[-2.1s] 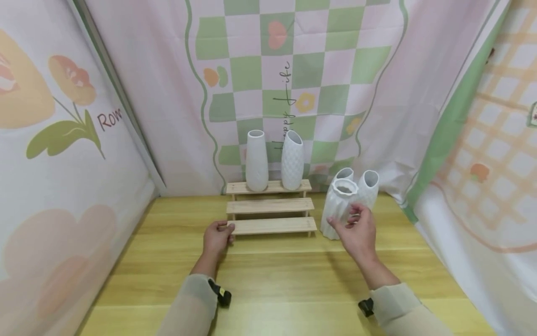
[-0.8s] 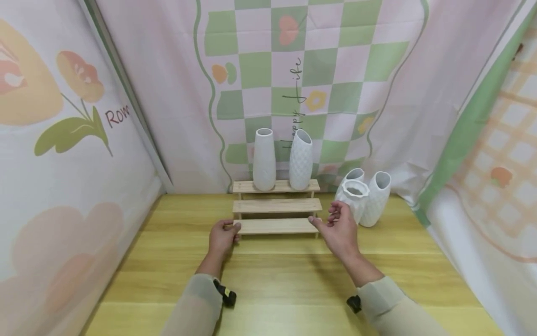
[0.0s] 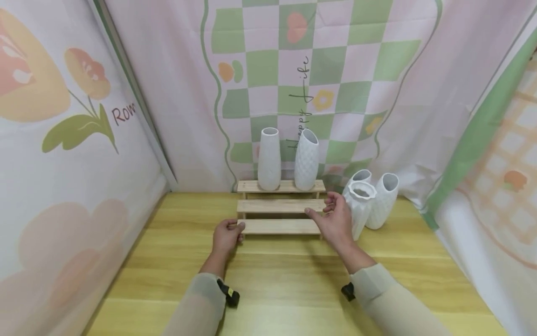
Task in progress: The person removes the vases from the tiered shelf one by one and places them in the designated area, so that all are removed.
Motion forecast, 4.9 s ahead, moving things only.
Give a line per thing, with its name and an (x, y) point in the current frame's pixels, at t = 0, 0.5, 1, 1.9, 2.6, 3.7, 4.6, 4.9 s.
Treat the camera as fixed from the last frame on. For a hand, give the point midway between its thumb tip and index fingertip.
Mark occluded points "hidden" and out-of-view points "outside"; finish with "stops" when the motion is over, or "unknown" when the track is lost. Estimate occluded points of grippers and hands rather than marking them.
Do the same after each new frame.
white diamond-textured vase with slanted mouth: (306, 161) (306, 161) (306, 161) (306, 161) (307, 159) (313, 147) (332, 140) (340, 140)
right hand: (328, 201) (325, 192) (322, 185) (319, 172) (317, 168) (323, 155) (340, 150) (348, 149)

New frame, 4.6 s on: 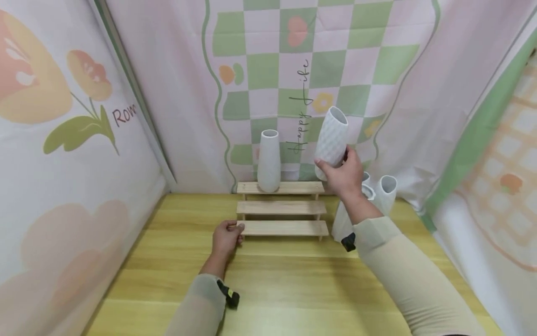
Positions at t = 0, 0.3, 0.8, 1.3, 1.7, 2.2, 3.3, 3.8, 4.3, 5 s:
white diamond-textured vase with slanted mouth: (331, 143) (339, 142) (354, 145) (368, 147) (378, 148) (393, 153) (402, 181) (398, 192) (394, 203) (388, 215)
right hand: (340, 153) (348, 151) (363, 153) (377, 155) (387, 158) (401, 163) (408, 189) (406, 200) (402, 211) (399, 223)

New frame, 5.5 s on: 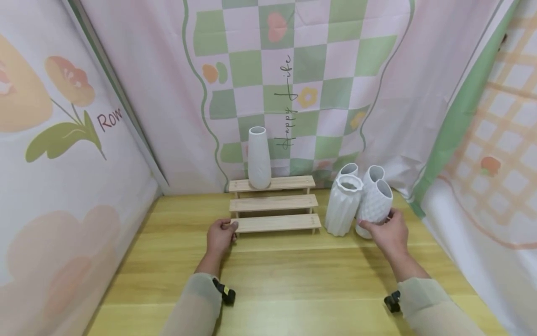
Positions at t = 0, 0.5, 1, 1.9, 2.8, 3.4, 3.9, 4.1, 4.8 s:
right hand: (384, 215) (383, 216) (381, 216) (380, 218) (380, 219) (382, 218) (376, 218) (371, 218) (350, 217)

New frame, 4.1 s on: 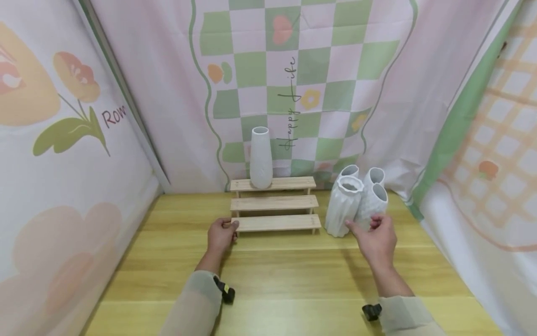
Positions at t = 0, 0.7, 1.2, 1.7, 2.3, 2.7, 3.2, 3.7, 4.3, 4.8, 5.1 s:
right hand: (371, 219) (350, 217) (333, 212) (318, 203) (306, 189) (300, 182) (293, 175) (285, 169) (274, 163) (269, 163) (269, 163)

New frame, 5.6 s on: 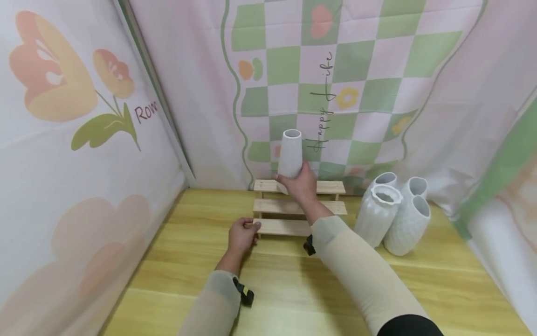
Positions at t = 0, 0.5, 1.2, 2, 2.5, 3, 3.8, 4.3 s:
white tapered vase with round mouth: (289, 161) (294, 167) (301, 179) (312, 190) (318, 195) (323, 203) (337, 214) (347, 223)
right hand: (298, 169) (302, 173) (309, 185) (320, 195) (326, 202) (331, 208) (344, 220) (354, 230)

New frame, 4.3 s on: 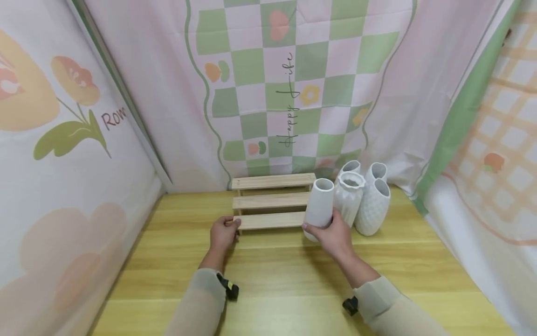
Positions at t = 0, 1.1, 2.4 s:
white tapered vase with round mouth: (319, 210) (344, 222) (363, 222)
right hand: (326, 216) (351, 226) (368, 229)

